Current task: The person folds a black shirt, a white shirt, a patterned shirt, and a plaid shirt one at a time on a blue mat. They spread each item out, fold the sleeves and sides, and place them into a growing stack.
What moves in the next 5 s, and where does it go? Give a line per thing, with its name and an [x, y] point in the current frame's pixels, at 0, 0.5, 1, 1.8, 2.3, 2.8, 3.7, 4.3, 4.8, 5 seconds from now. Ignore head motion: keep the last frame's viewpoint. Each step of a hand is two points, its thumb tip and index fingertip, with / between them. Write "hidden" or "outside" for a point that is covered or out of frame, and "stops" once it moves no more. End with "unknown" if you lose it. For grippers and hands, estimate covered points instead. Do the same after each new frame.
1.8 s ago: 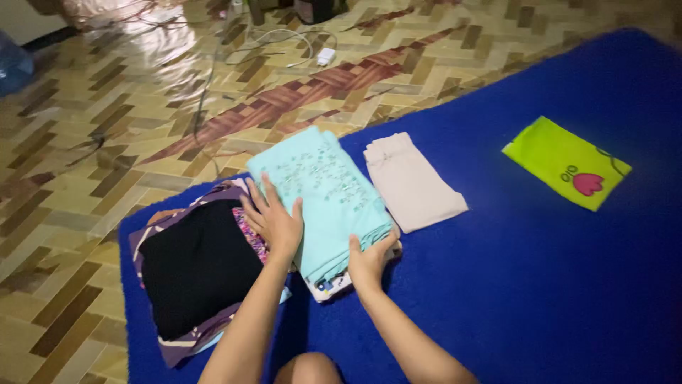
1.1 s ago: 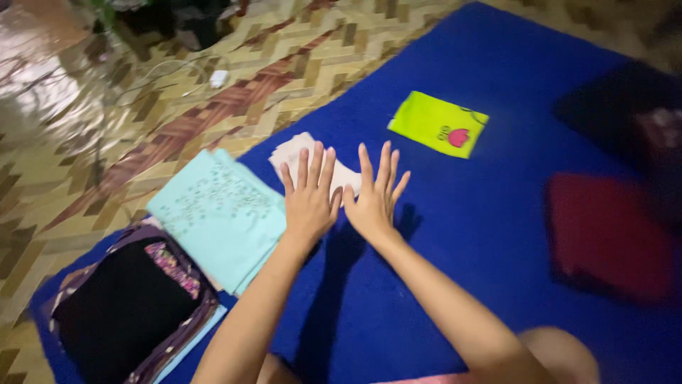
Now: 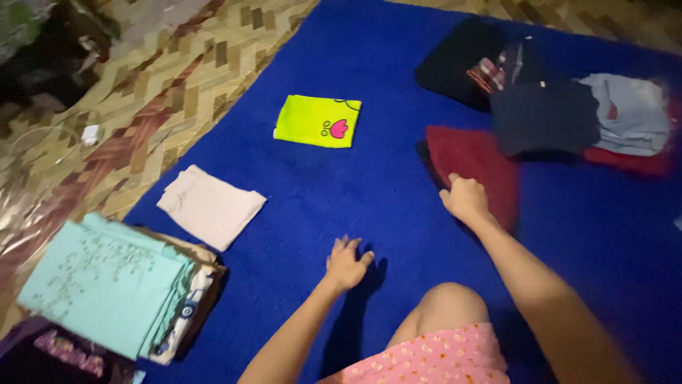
folded black and maroon clothes: [473, 173] [270, 209] [151, 342] outside outside outside stops
black shirt with red trim: [454, 66] [454, 66] [454, 66] [454, 66] [454, 66] [454, 66] [454, 66] [454, 66] [454, 66] [436, 41]
left hand: [371, 255]/[360, 238] [230, 249]/[292, 249] [68, 371]/[99, 352] outside outside outside [312, 212]/[275, 167] [396, 166]/[380, 137] [396, 185]/[392, 149] [394, 182]/[392, 148]
right hand: [444, 192]/[452, 180] [333, 187]/[323, 189] [189, 292]/[171, 316] outside outside/[21, 374] outside [327, 173]/[334, 119] [420, 115]/[429, 83] [440, 73]/[445, 53] [441, 77]/[442, 74]

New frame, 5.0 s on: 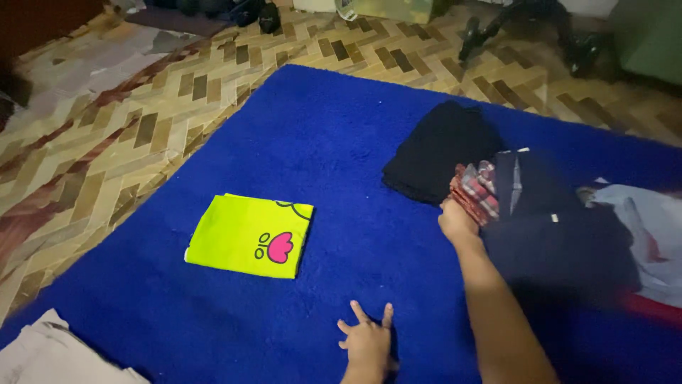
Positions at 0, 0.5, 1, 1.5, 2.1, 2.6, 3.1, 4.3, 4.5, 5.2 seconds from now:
black shirt with red trim: [432, 158] [414, 271] outside outside outside outside outside outside outside outside
folded red plaid garment: [474, 191] [469, 263] [488, 296] stops
folded navy garment: [554, 235] [553, 267] [567, 286] stops
left hand: [393, 364]/[388, 305] [371, 344]/[363, 355] outside outside outside unknown
right hand: [445, 212]/[446, 208] [421, 369]/[415, 374] outside outside unknown

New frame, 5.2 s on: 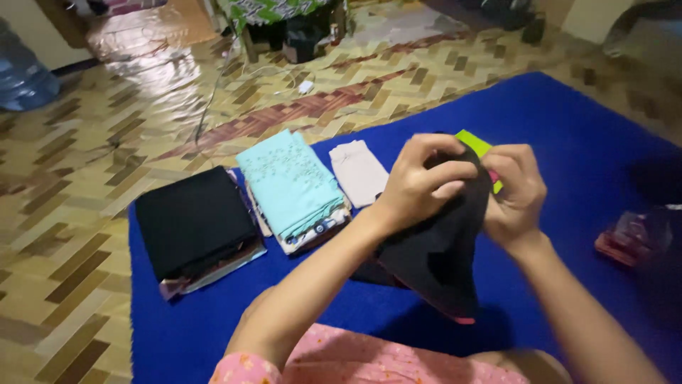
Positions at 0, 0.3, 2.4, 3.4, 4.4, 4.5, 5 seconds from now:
black shirt with red trim: [437, 240] [459, 217] [671, 193] [463, 232] [469, 232] [468, 225] [466, 234]
left hand: [461, 183]/[468, 173] [415, 162]/[428, 151] [611, 43]/[640, 78] [406, 210]/[405, 195] [362, 142]/[368, 136] [347, 140]/[356, 131] [364, 145]/[363, 144]
right hand: [473, 172]/[483, 163] [548, 129]/[538, 137] outside [510, 232]/[507, 228] [616, 226]/[627, 218] [624, 232]/[633, 219] [602, 271]/[597, 272]

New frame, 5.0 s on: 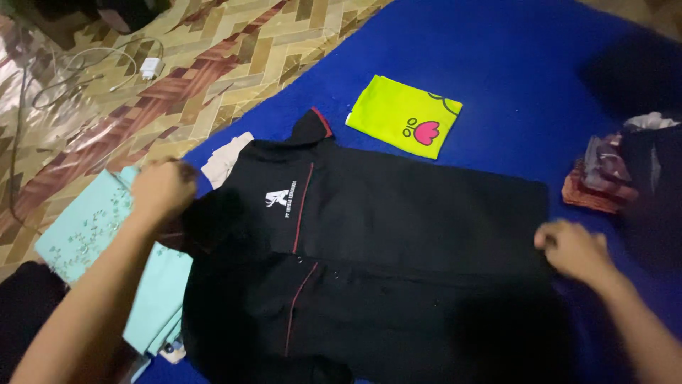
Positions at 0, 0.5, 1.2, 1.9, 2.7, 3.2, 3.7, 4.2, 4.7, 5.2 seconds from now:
black shirt with red trim: [378, 256] [386, 241] [399, 219] [374, 242] [374, 260] [387, 244] [382, 255] [373, 259] stops
left hand: [192, 183]/[193, 178] [271, 151]/[236, 147] [265, 96]/[251, 84] [362, 269]/[357, 261] [218, 245]/[225, 224] [281, 208]/[285, 179] [333, 281]/[320, 247] outside outside outside
right hand: [546, 244]/[541, 242] [527, 183]/[559, 183] [575, 138]/[595, 122] [378, 301]/[390, 278] [555, 292]/[567, 274] [523, 237]/[541, 217] [458, 287]/[472, 261] [518, 330]/[546, 321] [496, 338]/[520, 336] [540, 340]/[530, 362]

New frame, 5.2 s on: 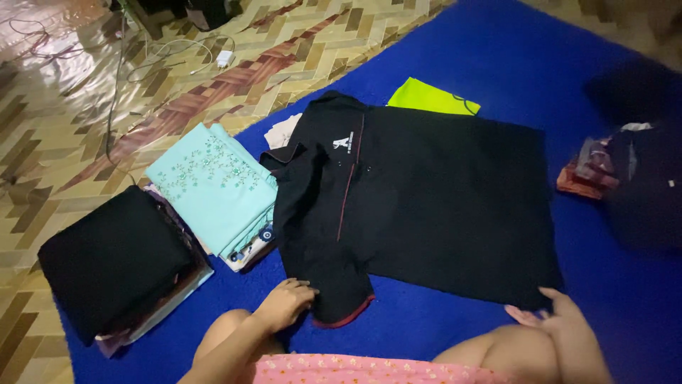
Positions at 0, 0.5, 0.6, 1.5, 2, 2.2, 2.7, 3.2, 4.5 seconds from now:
black shirt with red trim: [410, 203] [416, 176] [418, 167] [422, 160] [441, 193] [449, 212] [447, 212] [439, 208] [423, 204]
left hand: [306, 305]/[310, 300] [271, 193]/[278, 183] [282, 152]/[285, 149] [318, 160]/[308, 158] [322, 203]/[310, 204] [327, 242]/[312, 240] [354, 205]/[336, 195] [351, 173]/[338, 176] [329, 238]/[317, 217]
right hand: [545, 292]/[535, 313] [552, 250]/[588, 263] [559, 229]/[597, 244] [532, 220]/[535, 226] [610, 245]/[611, 255] [608, 270]/[615, 281] [537, 224]/[528, 197] [569, 220]/[569, 210] [427, 190]/[427, 185]

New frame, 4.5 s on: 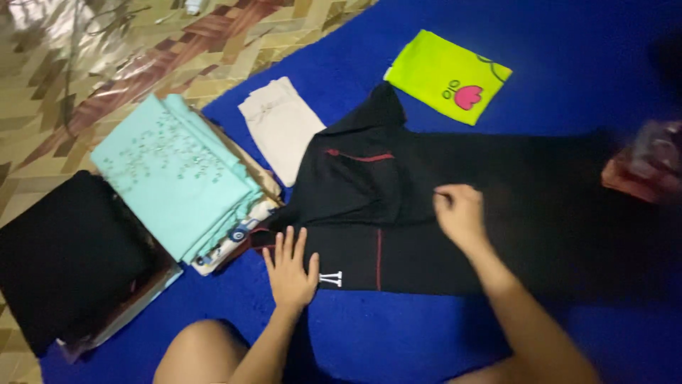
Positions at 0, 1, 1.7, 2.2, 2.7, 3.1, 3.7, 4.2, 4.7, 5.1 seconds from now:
black shirt with red trim: [437, 213] [428, 226] [445, 227] [442, 221] [447, 228] [437, 232] [450, 221] [436, 232] [439, 241] [437, 251]
left hand: [315, 256]/[301, 229] [304, 270]/[289, 246] [361, 297]/[359, 275] [359, 257]/[353, 255] [371, 296]/[368, 256] [360, 295]/[360, 257] [331, 149]/[310, 135] [312, 146]/[318, 146] [286, 187]/[293, 193] [296, 238]/[294, 239]
right hand: [443, 197]/[443, 190] [451, 220]/[444, 212] [450, 235]/[468, 227] [431, 210]/[441, 223] [392, 270]/[398, 238] [494, 262]/[501, 235] [521, 174]/[531, 125] [616, 174]/[619, 165] [642, 206]/[642, 208] [642, 263]/[644, 251]

